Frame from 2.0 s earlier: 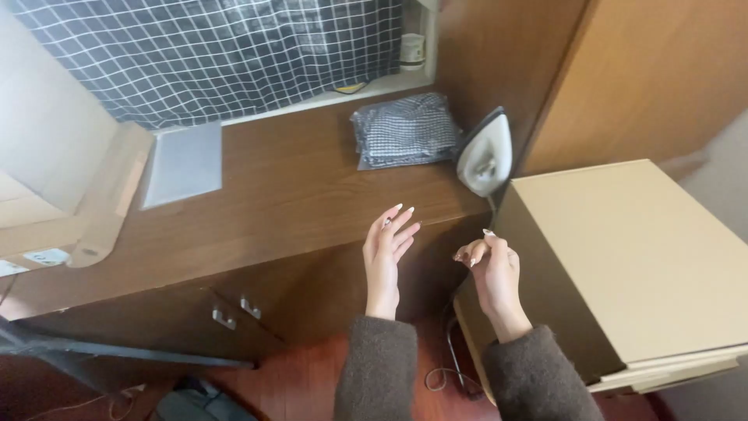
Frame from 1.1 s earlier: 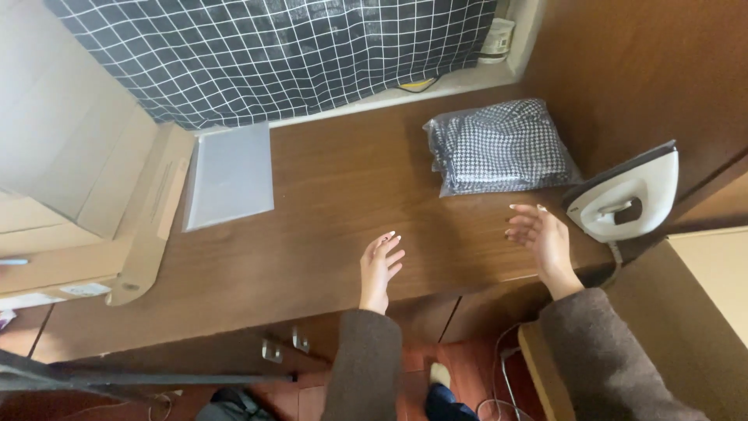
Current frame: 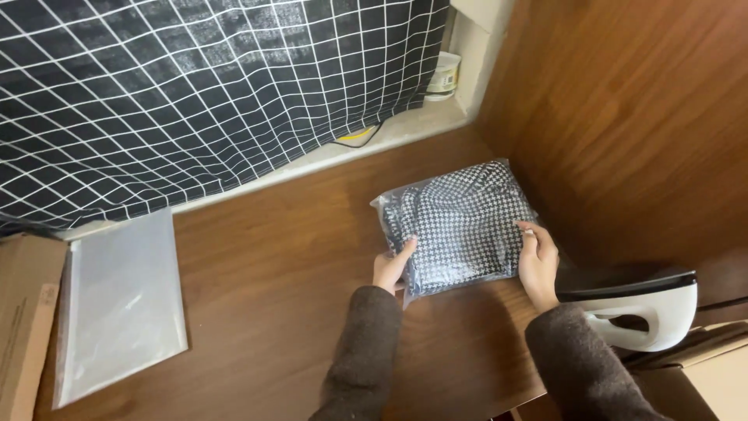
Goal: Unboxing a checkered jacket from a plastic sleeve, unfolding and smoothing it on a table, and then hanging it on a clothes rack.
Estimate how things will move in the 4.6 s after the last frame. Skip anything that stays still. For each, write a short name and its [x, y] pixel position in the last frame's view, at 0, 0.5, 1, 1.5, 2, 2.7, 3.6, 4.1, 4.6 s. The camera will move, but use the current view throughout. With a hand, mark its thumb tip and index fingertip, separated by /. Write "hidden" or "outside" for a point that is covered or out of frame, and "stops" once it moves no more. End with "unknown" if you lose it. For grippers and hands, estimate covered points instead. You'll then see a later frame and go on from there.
folded black-and-white checkered jacket: [456, 228] [451, 229] [374, 257] [317, 271] [314, 273] [315, 274] [340, 263] [322, 259] [325, 260]
large clear plastic zip sleeve: [456, 228] [451, 229] [375, 256] [318, 271] [316, 273] [318, 273] [343, 265] [326, 257] [329, 259]
left hand: [420, 238]/[402, 252] [424, 244]/[397, 247] [336, 274]/[315, 276] [264, 288]/[248, 293] [236, 291]/[217, 291] [291, 321]/[299, 327] [255, 256]/[245, 247] [248, 317]/[223, 298] [273, 331]/[248, 298]
right hand: [531, 231]/[519, 222] [527, 224]/[530, 207] [471, 238]/[468, 227] [408, 255]/[407, 251] [392, 207]/[391, 199] [326, 202]/[332, 202] [364, 282]/[378, 317] [299, 323]/[304, 326] [389, 302]/[402, 264]

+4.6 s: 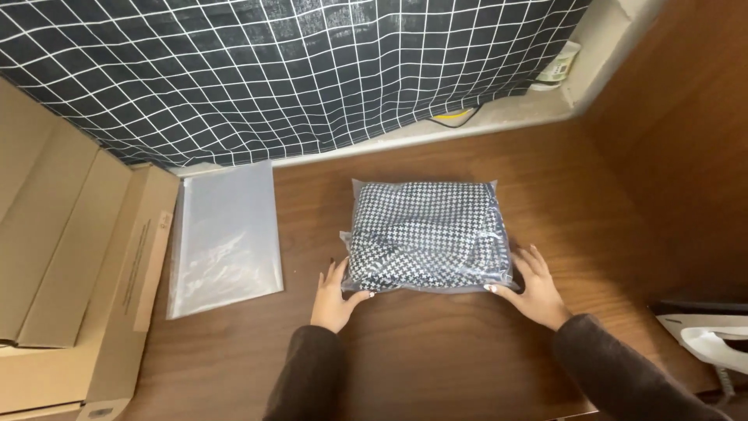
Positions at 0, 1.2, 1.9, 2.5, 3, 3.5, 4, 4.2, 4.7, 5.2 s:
folded black-and-white checkered jacket: [428, 235] [395, 172] [390, 142] [395, 166] [395, 178] [399, 192] stops
large clear plastic zip sleeve: [428, 235] [399, 181] [394, 158] [408, 208] [409, 226] [409, 231] [419, 235] [421, 237] [411, 237] [411, 240]
left hand: [372, 294]/[348, 259] [343, 239]/[328, 208] [332, 178]/[323, 179] [335, 228]/[340, 239] [343, 270]/[343, 277] [340, 316]/[340, 320] [355, 338]/[366, 334] [352, 336]/[362, 331] [319, 330]/[326, 327] [344, 332]/[344, 330]
right hand: [488, 287]/[505, 252] [457, 213]/[460, 203] [465, 146]/[466, 150] [469, 195]/[469, 210] [479, 237]/[477, 251] [498, 295]/[499, 298] [478, 299]/[467, 295] [426, 314]/[418, 320] [505, 303]/[492, 316] [485, 312]/[480, 319]

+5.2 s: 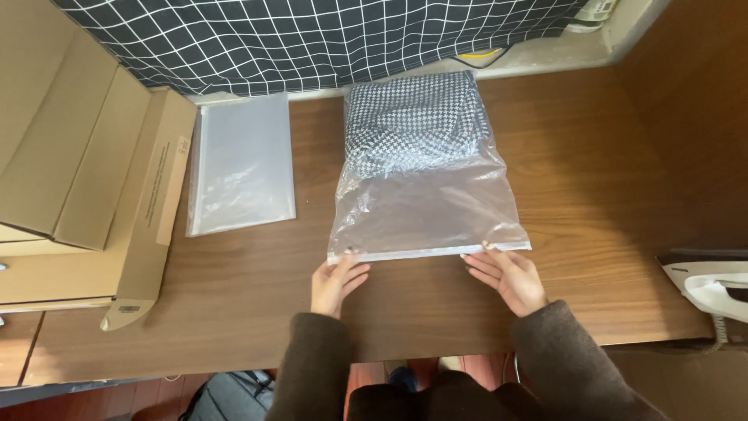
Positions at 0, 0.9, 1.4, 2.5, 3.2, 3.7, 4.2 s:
left hand: [350, 254]/[351, 255] [390, 243]/[387, 254] [405, 248]/[402, 252] [398, 242]/[394, 242] [365, 242]/[363, 245] [353, 254]/[345, 258] [346, 258]/[346, 261]
right hand: [489, 244]/[483, 253] [451, 244]/[448, 257] [434, 243]/[434, 254] [448, 231]/[449, 242] [506, 225]/[501, 234] [516, 222]/[505, 230] [511, 242]/[504, 245]

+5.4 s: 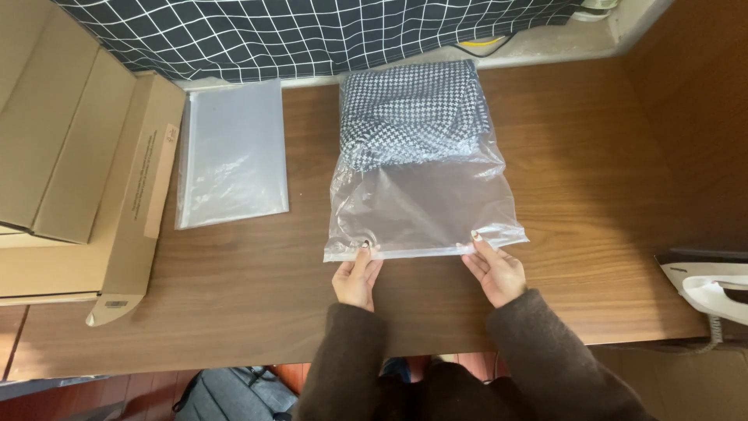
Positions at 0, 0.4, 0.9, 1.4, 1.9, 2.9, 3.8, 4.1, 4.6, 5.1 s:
large clear plastic zip sleeve: [420, 165] [416, 165] [414, 164] [413, 158] [416, 150] [414, 136] stops
left hand: [365, 249]/[364, 252] [362, 243]/[362, 249] [371, 218]/[370, 229] [361, 205]/[370, 207] [365, 191]/[375, 201] [374, 153]/[385, 165] [359, 150]/[371, 160] [364, 155]/[375, 169] [367, 154]/[379, 170] [363, 166]/[375, 175]
right hand: [476, 238]/[477, 245] [473, 238]/[462, 256] [373, 230]/[368, 213] [374, 200]/[374, 207] [387, 181]/[383, 187] [382, 161]/[382, 166] [374, 140]/[369, 135] [367, 147]/[361, 141] [361, 145]/[356, 138] [362, 142]/[357, 135]

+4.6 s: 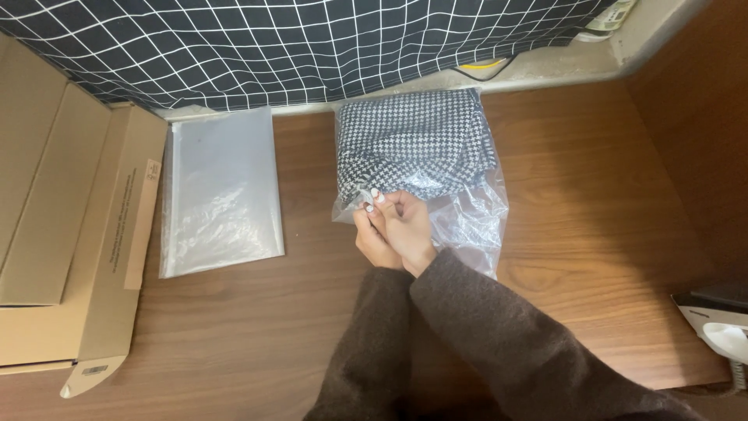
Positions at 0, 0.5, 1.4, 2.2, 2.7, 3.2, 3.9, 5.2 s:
large clear plastic zip sleeve: [421, 179] [421, 180] [420, 186] [421, 206] [420, 213] [419, 212] [429, 220] [467, 203]
left hand: [369, 204]/[383, 219] [365, 215]/[377, 222] [357, 231]/[365, 218] [363, 260]/[361, 273] [371, 289]/[354, 296] [350, 286]/[345, 291] [394, 284]/[386, 265] [366, 235]/[362, 237]
right hand: [364, 197]/[357, 187] [365, 195]/[358, 185] [380, 219]/[374, 211] [393, 281]/[392, 247] [417, 262]/[421, 245] [478, 288]/[472, 248] [531, 248]/[531, 232] [431, 157]/[423, 175]

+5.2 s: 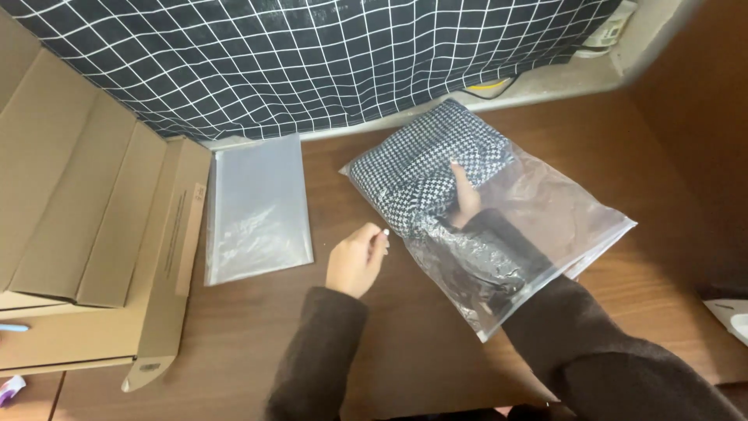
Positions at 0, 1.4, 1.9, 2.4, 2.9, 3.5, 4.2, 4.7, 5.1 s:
folded black-and-white checkered jacket: [428, 165] [443, 230] [437, 226] [459, 229] [507, 226] [605, 201] [631, 187] [641, 184] [641, 184]
large clear plastic zip sleeve: [482, 213] [516, 249] [477, 242] [406, 230] [378, 233] [352, 213] [414, 225] [423, 224] [425, 241]
left hand: [386, 238]/[382, 241] [392, 193]/[383, 207] [343, 191]/[349, 201] [280, 192]/[286, 204] [251, 211]/[254, 221] [233, 197]/[240, 212] [301, 234]/[305, 247] [324, 280]/[312, 297] [334, 303]/[318, 311]
right hand: [444, 171]/[439, 189] [495, 210]/[487, 220] [480, 212]/[482, 216] [487, 200]/[490, 204] [523, 198]/[531, 201] [649, 182]/[647, 178] [686, 152]/[714, 118] [483, 239]/[474, 227] [465, 289]/[453, 264]

